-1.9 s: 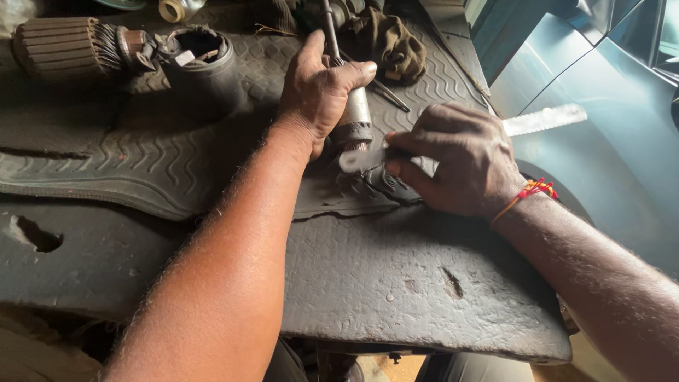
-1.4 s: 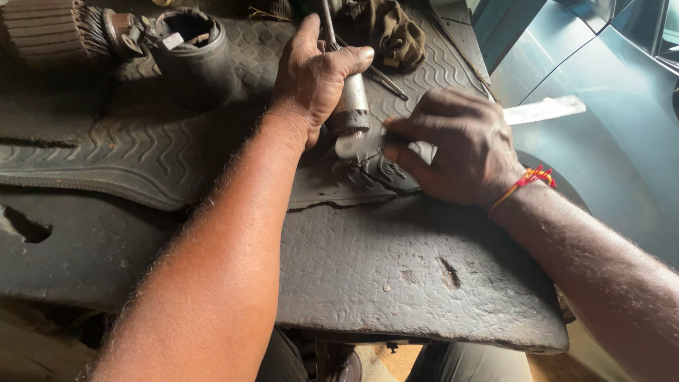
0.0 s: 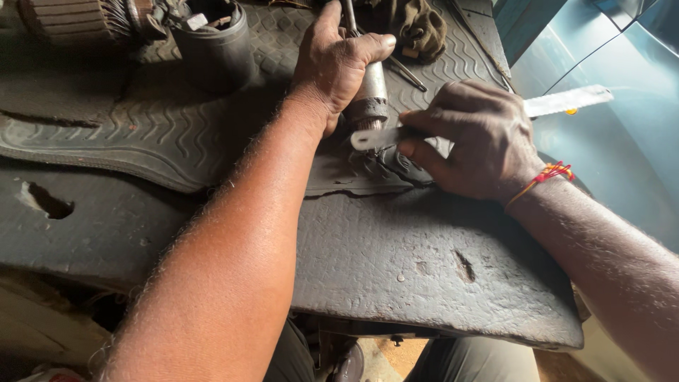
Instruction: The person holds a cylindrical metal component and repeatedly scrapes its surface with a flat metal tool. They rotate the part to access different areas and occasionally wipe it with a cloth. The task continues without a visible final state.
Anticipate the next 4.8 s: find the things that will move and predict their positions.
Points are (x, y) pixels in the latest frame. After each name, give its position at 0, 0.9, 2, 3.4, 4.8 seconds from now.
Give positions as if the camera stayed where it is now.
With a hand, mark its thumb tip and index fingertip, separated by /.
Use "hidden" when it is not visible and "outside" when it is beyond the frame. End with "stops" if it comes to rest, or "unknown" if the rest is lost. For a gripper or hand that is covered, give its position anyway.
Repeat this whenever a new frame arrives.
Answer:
left hand: (388, 42)/(372, 10) (385, 42)/(370, 9) (385, 43)/(345, 10) (392, 37)/outside (379, 32)/(363, 19)

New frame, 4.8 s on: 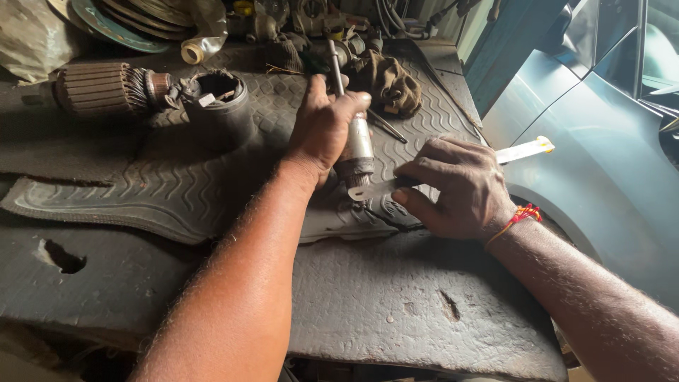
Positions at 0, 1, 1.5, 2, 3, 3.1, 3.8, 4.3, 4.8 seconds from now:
left hand: (361, 98)/(348, 87) (367, 107)/(353, 84) (384, 109)/(357, 81) (367, 101)/(355, 84) (385, 107)/(364, 86) (385, 109)/(362, 87) (380, 112)/(366, 85) (367, 116)/(349, 97) (368, 113)/(349, 99)
right hand: (396, 194)/(399, 174) (393, 185)/(401, 182) (392, 179)/(404, 178) (393, 190)/(406, 192) (388, 184)/(392, 170) (386, 187)/(393, 179) (399, 184)/(407, 174) (388, 190)/(399, 176) (387, 188)/(398, 179)

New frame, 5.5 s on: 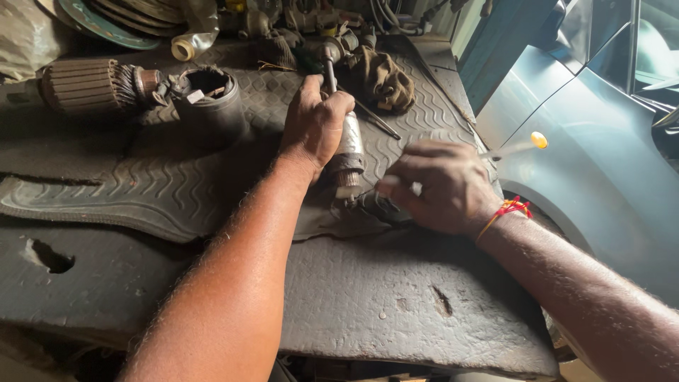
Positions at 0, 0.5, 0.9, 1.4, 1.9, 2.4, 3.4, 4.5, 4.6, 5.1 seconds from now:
left hand: (350, 98)/(344, 93) (373, 103)/(347, 82) (372, 103)/(336, 80) (359, 99)/(340, 82) (367, 100)/(340, 81) (374, 102)/(341, 81) (384, 103)/(334, 72) (365, 99)/(339, 79) (365, 101)/(339, 81) (381, 103)/(336, 77)
right hand: (384, 185)/(393, 182) (381, 177)/(394, 173) (381, 177)/(392, 170) (380, 183)/(393, 179) (376, 196)/(393, 190) (381, 176)/(394, 170) (373, 201)/(388, 193) (376, 181)/(391, 171) (373, 191)/(387, 181) (376, 195)/(399, 188)

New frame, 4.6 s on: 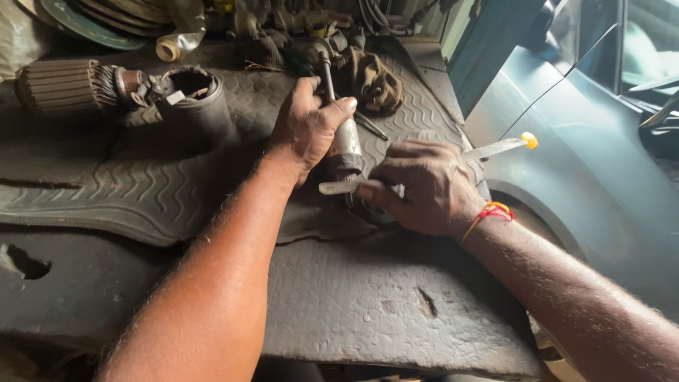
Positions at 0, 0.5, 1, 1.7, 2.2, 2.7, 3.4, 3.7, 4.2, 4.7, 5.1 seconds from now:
left hand: (353, 102)/(328, 82) (369, 104)/(325, 79) (374, 108)/(320, 78) (378, 108)/(340, 83) (360, 108)/(331, 80) (363, 106)/(334, 77) (378, 108)/(334, 74) (380, 111)/(335, 75) (378, 108)/(334, 75) (376, 108)/(330, 76) (366, 110)/(338, 81)
right hand: (361, 193)/(375, 183) (365, 197)/(388, 190) (365, 192)/(379, 179) (357, 202)/(383, 192) (360, 192)/(381, 183) (364, 199)/(385, 189) (363, 196)/(389, 191) (362, 192)/(387, 179) (367, 200)/(392, 194) (367, 193)/(384, 181) (368, 187)/(389, 178)

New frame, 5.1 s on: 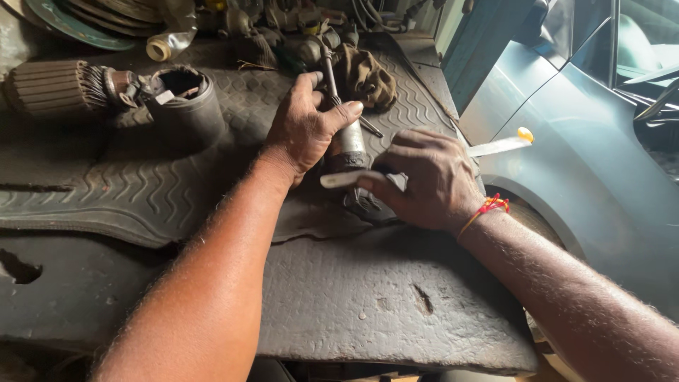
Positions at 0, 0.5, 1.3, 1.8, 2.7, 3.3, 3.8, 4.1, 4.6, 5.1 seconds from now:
left hand: (359, 106)/(331, 78) (353, 105)/(321, 78) (365, 106)/(337, 86) (355, 101)/(339, 87) (354, 106)/(329, 80) (358, 106)/(337, 82) (362, 103)/(336, 79) (362, 104)/(338, 80) (369, 108)/(338, 86) (364, 105)/(317, 66)
right hand: (362, 183)/(383, 174) (370, 184)/(387, 174) (361, 187)/(375, 170) (362, 186)/(385, 181) (366, 188)/(380, 180) (367, 188)/(388, 182) (364, 185)/(384, 175) (363, 186)/(386, 177) (364, 187)/(382, 171) (376, 171)/(396, 170)

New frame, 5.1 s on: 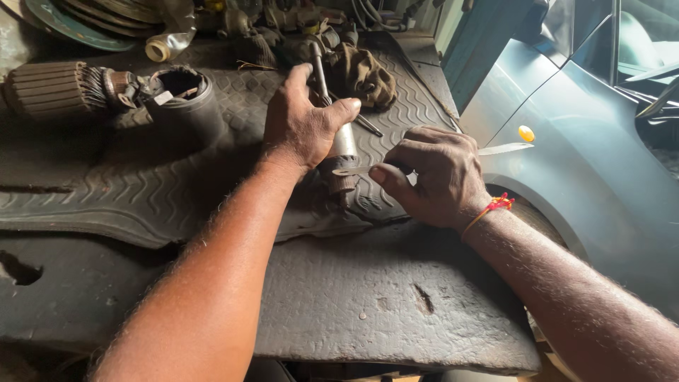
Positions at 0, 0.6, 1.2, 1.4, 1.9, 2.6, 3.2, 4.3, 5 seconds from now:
left hand: (362, 105)/(315, 67) (356, 109)/(313, 79) (358, 100)/(323, 83) (357, 101)/(325, 87) (362, 109)/(320, 88) (349, 106)/(320, 85) (358, 106)/(325, 85) (354, 108)/(314, 81) (362, 111)/(331, 89)
right hand: (375, 171)/(394, 170) (367, 192)/(391, 189) (362, 179)/(384, 174) (365, 192)/(386, 185) (360, 185)/(380, 176) (361, 181)/(383, 175) (364, 191)/(387, 185) (373, 178)/(391, 174) (362, 184)/(388, 181)

